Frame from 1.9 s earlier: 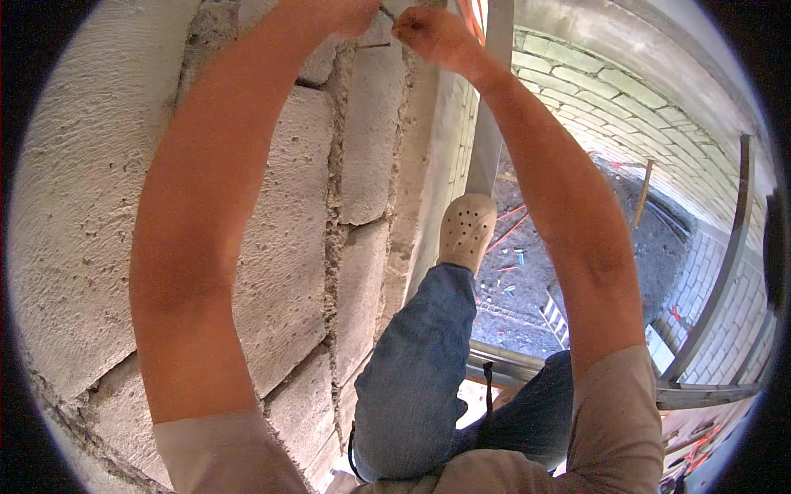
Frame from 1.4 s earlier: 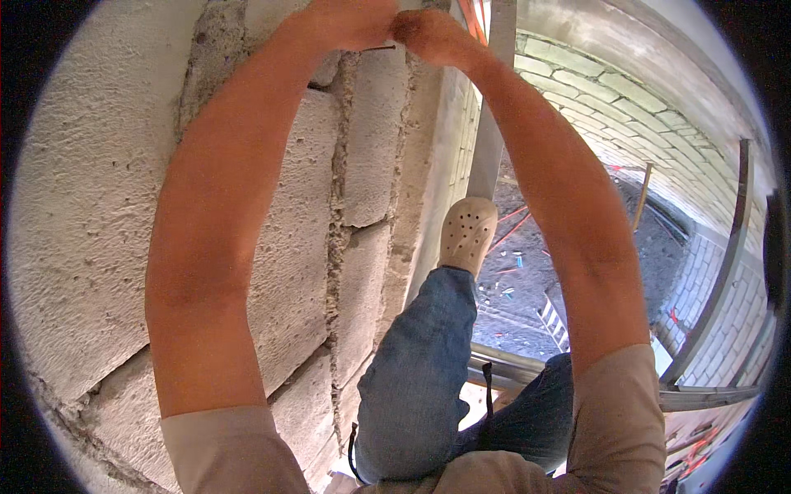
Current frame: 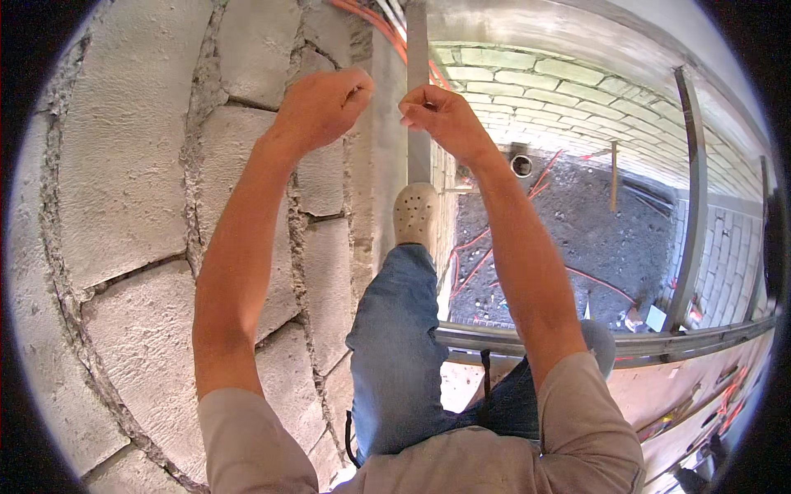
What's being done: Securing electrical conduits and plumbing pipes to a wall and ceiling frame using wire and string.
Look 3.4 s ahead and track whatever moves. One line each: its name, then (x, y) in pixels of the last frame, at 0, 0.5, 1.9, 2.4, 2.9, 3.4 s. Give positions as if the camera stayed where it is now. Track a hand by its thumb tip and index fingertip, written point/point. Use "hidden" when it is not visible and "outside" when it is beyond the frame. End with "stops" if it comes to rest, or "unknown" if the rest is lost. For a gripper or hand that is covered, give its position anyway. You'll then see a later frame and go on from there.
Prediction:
thin clear nylon string: (388, 96) (419, 91) (397, 94) (403, 73) (390, 70) (391, 75)
left hand: (366, 93)/(360, 90) (390, 83)/(386, 75) (385, 97)/(390, 98) (368, 73)/(369, 73) (373, 72)/(374, 65) (378, 75)/(382, 72)
right hand: (404, 106)/(402, 110) (445, 106)/(438, 111) (399, 102)/(406, 100) (429, 91)/(426, 99) (404, 78)/(404, 80) (398, 81)/(396, 81)

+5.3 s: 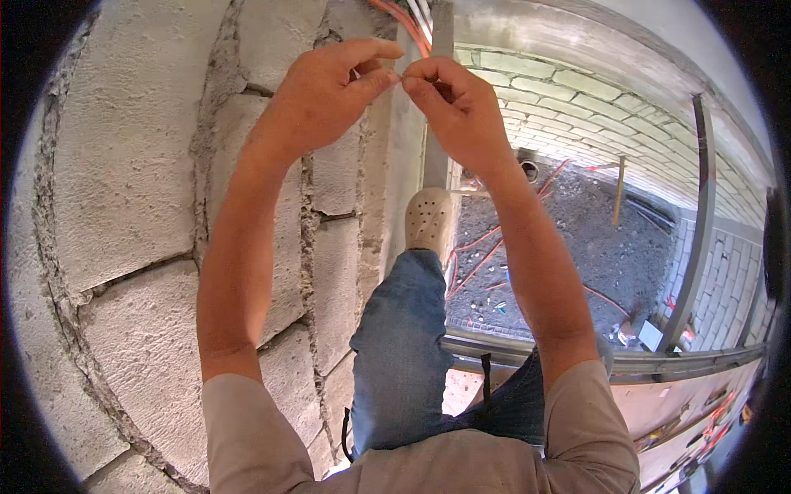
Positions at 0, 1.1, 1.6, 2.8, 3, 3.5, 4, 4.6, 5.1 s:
thin clear nylon string: (400, 77) (350, 65) (346, 57) (344, 62) (341, 68) (336, 71) (334, 77) (342, 79) (379, 122)
left hand: (393, 75)/(388, 68) (320, 62)/(311, 60) (312, 53)/(309, 53) (316, 56)/(317, 55) (319, 57)/(318, 56) (314, 64)/(313, 62) (312, 65)/(311, 63) (326, 63)/(323, 57) (353, 102)/(346, 99)
right hand: (407, 87)/(408, 82) (364, 76)/(363, 84) (349, 67)/(349, 71) (351, 68)/(347, 71) (347, 70)/(345, 75) (339, 77)/(338, 77) (333, 87)/(335, 89) (343, 100)/(346, 100) (390, 131)/(392, 131)

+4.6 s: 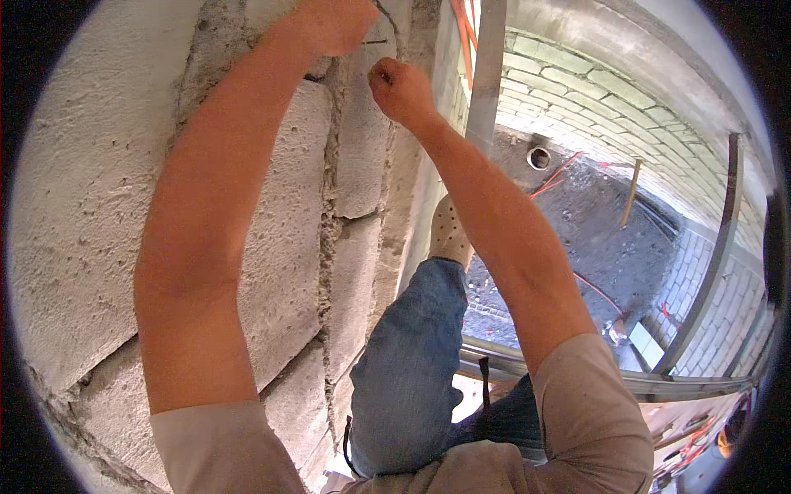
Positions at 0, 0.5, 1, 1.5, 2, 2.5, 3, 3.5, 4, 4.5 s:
thin clear nylon string: (376, 52) (418, 110) (393, 37) (382, 36) (382, 34) (382, 37) (377, 37) (383, 35) (367, 41) (369, 41)
left hand: (359, 31)/(355, 22) (391, 83)/(381, 78) (384, 45)/(386, 58) (383, 40)/(386, 57) (385, 41)/(388, 53) (385, 42)/(386, 52) (385, 40)/(385, 52) (386, 40)/(390, 48) (381, 47)/(381, 44) (380, 46)/(384, 43)
right hand: (374, 78)/(377, 78) (429, 121)/(429, 121) (395, 33)/(398, 25) (386, 28)/(384, 23) (386, 25)/(388, 25) (387, 27)/(388, 27) (376, 28)/(378, 25) (388, 29)/(389, 27) (375, 35)/(369, 30) (385, 27)/(378, 29)

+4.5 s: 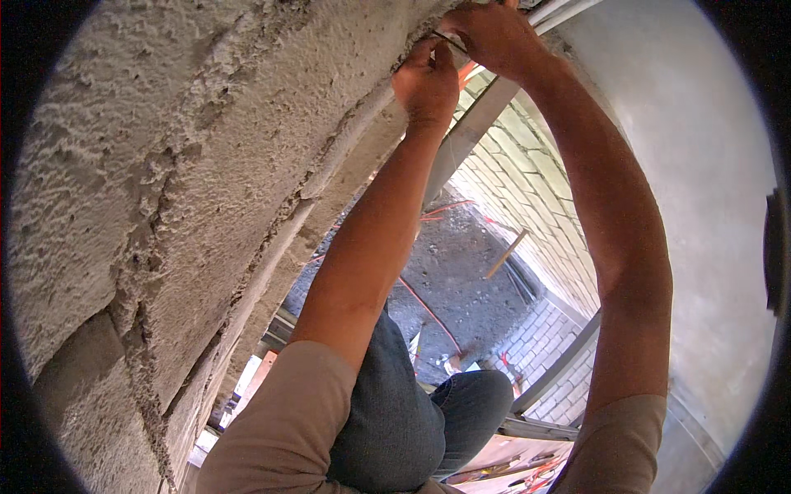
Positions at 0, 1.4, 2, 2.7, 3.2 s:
left hand: (443, 46)/(444, 45) (438, 44)/(439, 45) (423, 79)/(419, 70) (341, 181)/(347, 180) (335, 339)/(339, 327)
right hand: (463, 36)/(453, 31) (451, 37)/(454, 32) (507, 103)/(497, 69) (444, 295)/(444, 288) (475, 455)/(475, 449)

